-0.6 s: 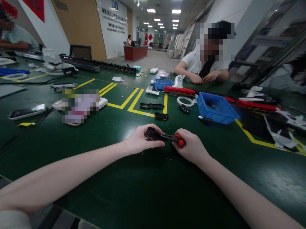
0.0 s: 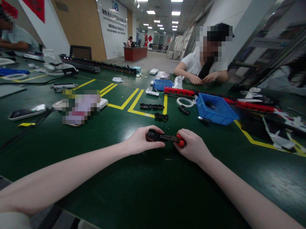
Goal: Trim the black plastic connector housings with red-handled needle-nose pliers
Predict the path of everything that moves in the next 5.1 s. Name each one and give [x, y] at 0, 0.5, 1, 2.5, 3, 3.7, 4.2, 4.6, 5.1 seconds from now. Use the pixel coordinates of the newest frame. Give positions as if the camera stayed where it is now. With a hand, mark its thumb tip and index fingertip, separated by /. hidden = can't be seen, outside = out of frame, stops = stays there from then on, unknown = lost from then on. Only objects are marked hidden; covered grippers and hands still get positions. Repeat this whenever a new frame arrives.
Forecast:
black plastic connector housing: [153, 135] [153, 140] stops
left hand: [165, 146]/[164, 134] [162, 150]/[162, 138] [163, 150]/[157, 145] [162, 151]/[159, 144] [162, 150]/[157, 149] [162, 152]/[158, 147] [162, 149]/[156, 150] [162, 152]/[158, 145] [162, 149]/[158, 146]

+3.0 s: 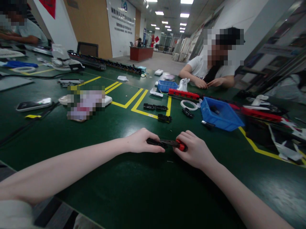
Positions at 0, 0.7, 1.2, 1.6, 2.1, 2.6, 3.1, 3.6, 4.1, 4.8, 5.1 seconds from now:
red-handled needle-nose pliers: [178, 144] [178, 144] [178, 145] [178, 144] [178, 144] [178, 146] [180, 147] [181, 144] [183, 141] [186, 144] [188, 143]
black plastic connector housing: [154, 142] [155, 142] [154, 142] [155, 143] [155, 142] [154, 144] [156, 142] [158, 137] [158, 138] [159, 134] [160, 133]
left hand: [164, 152]/[159, 150] [164, 153]/[160, 148] [164, 150]/[158, 151] [164, 153]/[160, 146] [164, 150]/[160, 148] [163, 155]/[163, 149] [165, 155]/[168, 136] [166, 146]/[167, 133] [165, 141]/[168, 135] [162, 127]/[164, 126] [162, 123]/[164, 124]
right hand: [175, 146]/[178, 147] [174, 146]/[178, 146] [174, 146]/[177, 146] [174, 146]/[178, 146] [174, 146]/[178, 146] [175, 147]/[178, 146] [176, 148]/[179, 147] [177, 145]/[178, 141] [177, 144]/[183, 140] [192, 155]/[194, 135] [191, 155]/[197, 140]

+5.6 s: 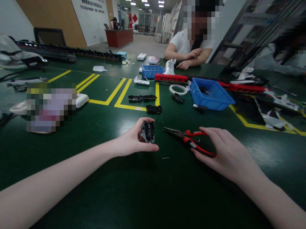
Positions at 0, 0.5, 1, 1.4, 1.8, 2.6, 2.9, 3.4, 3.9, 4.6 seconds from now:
red-handled needle-nose pliers: [187, 136] [191, 144] [190, 155] [188, 154] [188, 155] [192, 157] [192, 159] [192, 159] [189, 156] [188, 157]
black plastic connector housing: [148, 132] [149, 133] [154, 137] [155, 139] [156, 141] [157, 145] stops
left hand: [160, 148]/[155, 121] [161, 147]/[155, 120] [162, 154]/[161, 127] [162, 156]/[162, 127] [163, 157]/[163, 128] [164, 166]/[167, 134] [165, 167]/[168, 135] [164, 169]/[169, 138] [163, 166]/[169, 132] [163, 169]/[170, 134]
right hand: [194, 148]/[198, 129] [198, 156]/[201, 135] [196, 163]/[198, 145] [194, 163]/[197, 144] [194, 163]/[197, 145] [197, 165]/[199, 146] [198, 167]/[198, 147] [198, 166]/[198, 146] [195, 163]/[195, 144] [195, 167]/[195, 147]

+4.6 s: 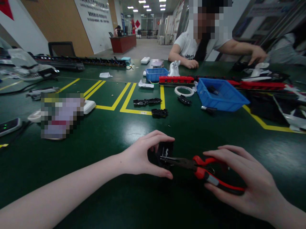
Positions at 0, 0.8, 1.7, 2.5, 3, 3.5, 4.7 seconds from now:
red-handled needle-nose pliers: [198, 166] [198, 165] [200, 166] [202, 169] [202, 167] [205, 172] [203, 167]
right hand: [207, 177]/[205, 155] [206, 176]/[202, 155] [209, 175]/[205, 153] [211, 178]/[208, 157] [212, 176]/[206, 155] [214, 181]/[211, 159] [211, 178]/[205, 155]

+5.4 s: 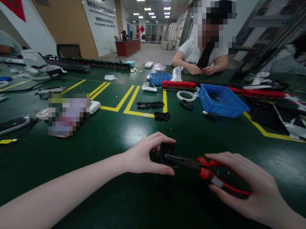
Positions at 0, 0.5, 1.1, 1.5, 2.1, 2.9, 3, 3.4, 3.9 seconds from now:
red-handled needle-nose pliers: [202, 167] [202, 166] [205, 168] [205, 169] [204, 170] [203, 174] [207, 176] [204, 171] [200, 165]
black plastic connector housing: [165, 154] [164, 155] [165, 155] [165, 155] [167, 155] [165, 161] [166, 161] [164, 153] [162, 149]
left hand: [174, 175]/[177, 143] [174, 175]/[178, 144] [174, 177]/[178, 143] [174, 177]/[178, 144] [172, 180]/[179, 143] [169, 188]/[179, 152] [169, 190]/[179, 152] [171, 178]/[174, 143] [172, 170]/[171, 137]
right hand: [211, 178]/[206, 155] [210, 176]/[204, 155] [212, 178]/[207, 156] [214, 179]/[208, 157] [212, 181]/[207, 158] [214, 186]/[207, 162] [215, 184]/[207, 162] unknown

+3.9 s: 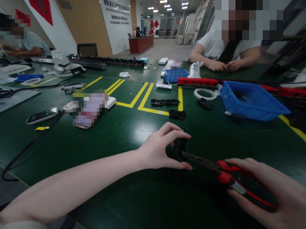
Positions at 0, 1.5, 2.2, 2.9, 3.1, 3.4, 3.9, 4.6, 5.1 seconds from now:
red-handled needle-nose pliers: [223, 171] [218, 175] [212, 173] [213, 178] [212, 177] [211, 176] [213, 173] [215, 171] [216, 172]
black plastic connector housing: [180, 149] [179, 161] [176, 161] [178, 170] [178, 170] [177, 169] [178, 167] [178, 164] [178, 164]
left hand: [191, 172]/[191, 137] [192, 184]/[200, 161] [192, 188]/[195, 165] [189, 199]/[198, 175] [192, 200]/[192, 176] [195, 193]/[176, 168] [199, 192]/[173, 167] [199, 185]/[175, 168] [197, 186]/[176, 166]
right hand: [232, 184]/[225, 161] [228, 188]/[223, 163] [221, 185]/[215, 158] [219, 185]/[218, 165] [217, 184]/[217, 165] [216, 184]/[216, 166] [220, 182]/[215, 162] [221, 179]/[217, 161] [221, 179]/[217, 160]

